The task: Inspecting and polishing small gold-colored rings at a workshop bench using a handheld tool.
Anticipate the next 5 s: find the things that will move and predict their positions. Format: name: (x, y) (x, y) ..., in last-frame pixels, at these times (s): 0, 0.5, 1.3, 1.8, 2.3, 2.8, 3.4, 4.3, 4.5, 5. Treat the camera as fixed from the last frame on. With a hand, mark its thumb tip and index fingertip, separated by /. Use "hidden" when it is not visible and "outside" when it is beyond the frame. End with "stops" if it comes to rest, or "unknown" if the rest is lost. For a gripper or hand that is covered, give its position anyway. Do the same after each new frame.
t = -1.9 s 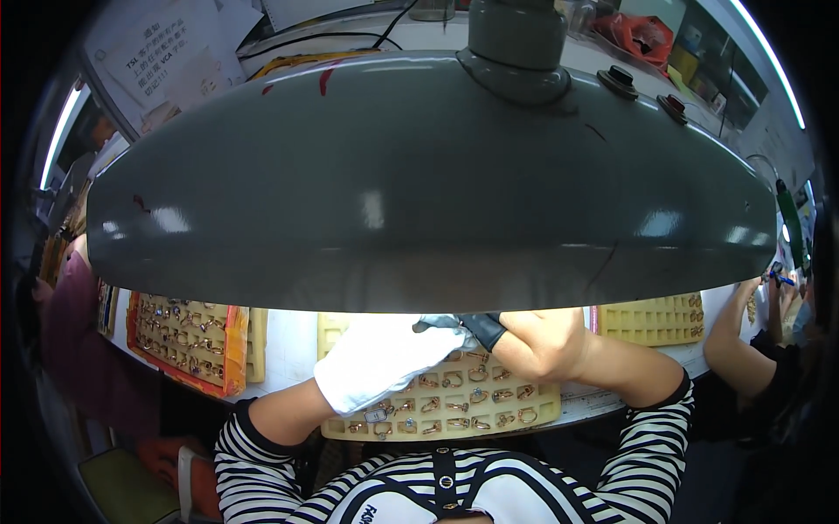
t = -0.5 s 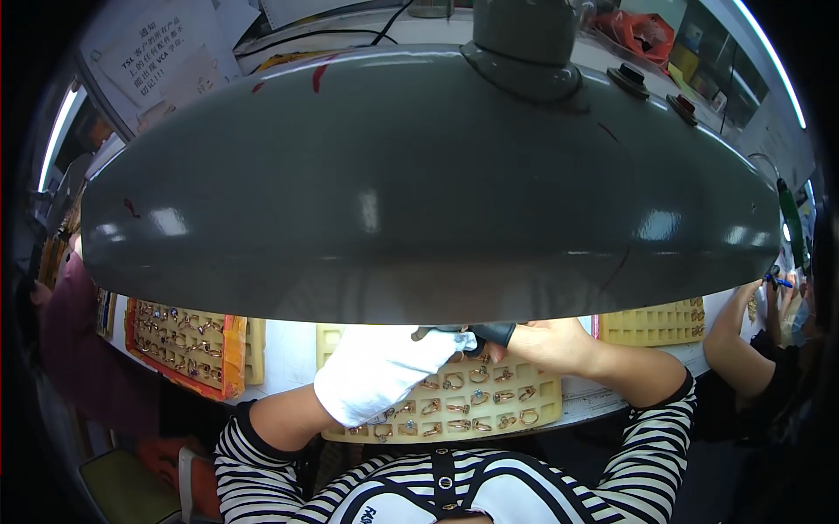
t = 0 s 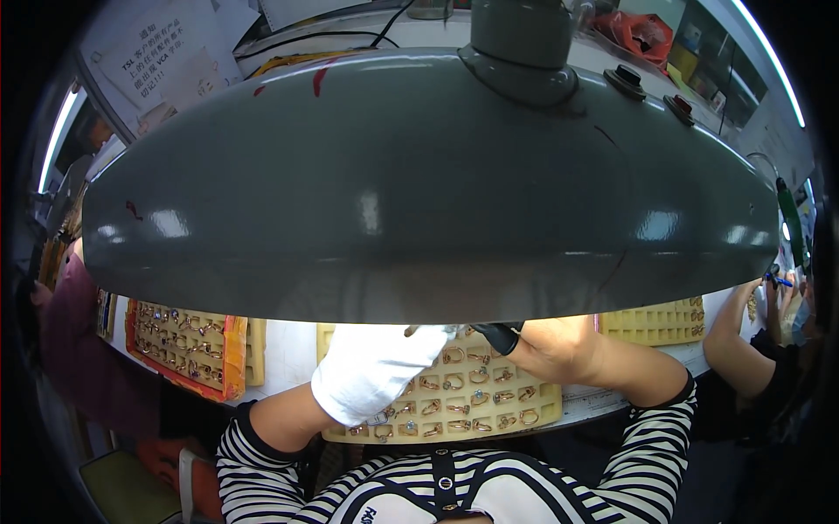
left hand: (419, 350)/(450, 321) (424, 346)/(460, 315) (424, 352)/(454, 328) (437, 349)/(459, 328) (430, 356)/(461, 333) (433, 362)/(465, 336) (440, 357)/(460, 331) (424, 345)/(450, 315) (434, 360)/(452, 336) (430, 340)/(442, 331)
right hand: (510, 325)/(502, 316) (492, 328)/(466, 305) (483, 325)/(495, 365) (492, 329)/(491, 320) (489, 323)/(482, 325) (489, 329)/(464, 308) (487, 325)/(462, 307) (492, 327)/(483, 351) (479, 351)/(464, 334) (495, 329)/(494, 348)

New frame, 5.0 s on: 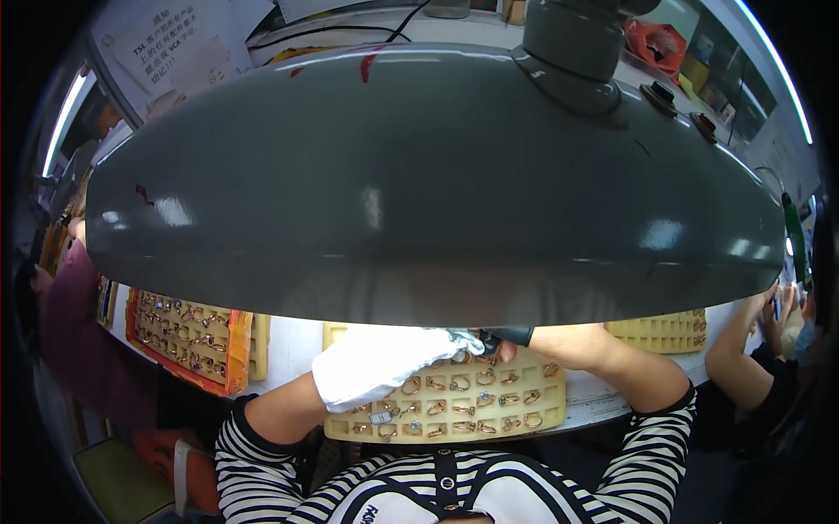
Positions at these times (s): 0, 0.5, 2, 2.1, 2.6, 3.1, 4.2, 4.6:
left hand: (438, 340)/(450, 331) (438, 335)/(456, 326) (460, 329)/(478, 335) (454, 330)/(477, 335) (448, 340)/(460, 339) (442, 345)/(457, 338) (469, 341)/(486, 352) (458, 325)/(480, 347)
right hand: (504, 331)/(502, 350) (506, 333)/(503, 357) (498, 328)/(486, 322) (495, 329)/(482, 325) (501, 323)/(490, 316) (505, 317)/(492, 316) (498, 342)/(478, 321) (500, 317)/(482, 308)

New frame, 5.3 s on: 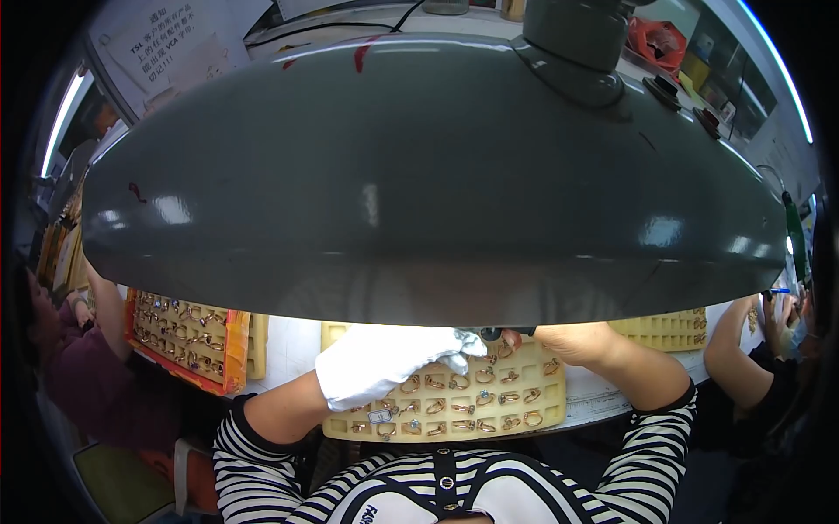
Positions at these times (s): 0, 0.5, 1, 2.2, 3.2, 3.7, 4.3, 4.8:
small black jeweler's loupe: (490, 333) hidden hidden (619, 245) (566, 255) (533, 261) (372, 394) (417, 352)
left hand: (448, 339)/(464, 334) (433, 352)/(459, 321) (425, 360)/(449, 334) (450, 300)/(457, 277) (415, 281)/(414, 265) (397, 243)/(399, 222) (424, 218)/(423, 203) (424, 208)/(435, 173)
right hand: (510, 321)/(497, 322) (507, 328)/(493, 316) (521, 323)/(506, 308) (622, 254)/(621, 231) (682, 231)/(680, 219) (561, 276)/(545, 260) (390, 404)/(382, 390) (415, 372)/(409, 364)

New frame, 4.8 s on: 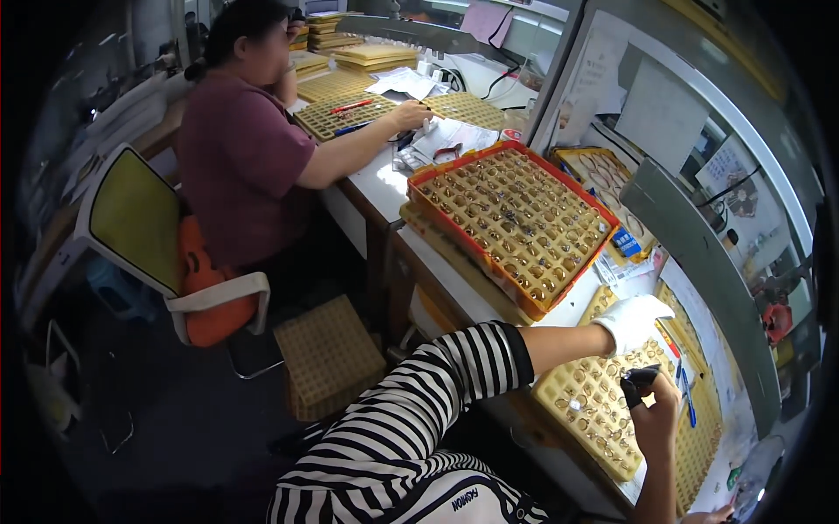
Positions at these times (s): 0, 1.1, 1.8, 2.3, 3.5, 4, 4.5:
left hand: (654, 322)/(666, 311) (620, 379)/(641, 377) (625, 389)/(634, 388) (625, 391)/(627, 388) (619, 393)/(634, 394) stops
right hand: (627, 388)/(633, 380) (658, 399)/(661, 380) (651, 394)/(645, 386) (647, 404)/(652, 390) (647, 399)/(646, 387) (654, 403)/(657, 387) (644, 397)/(635, 388)

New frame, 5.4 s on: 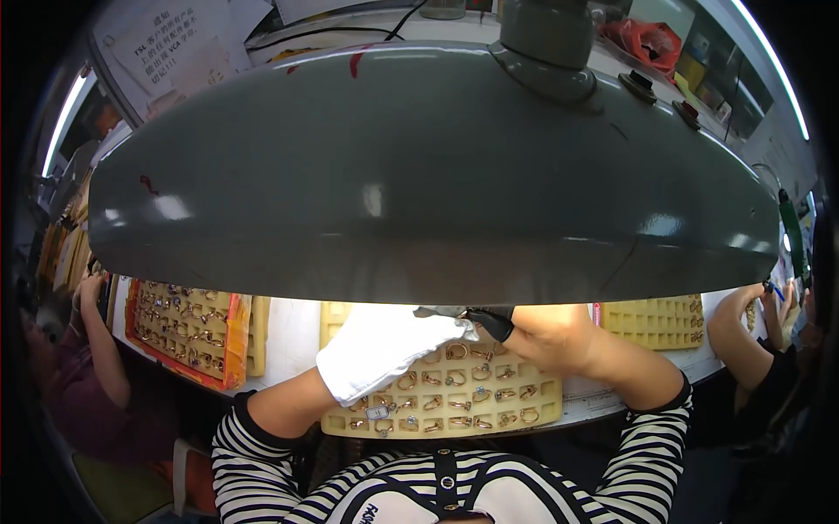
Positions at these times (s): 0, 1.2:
right hand: (497, 323)/(480, 304) (514, 311)/(499, 293)

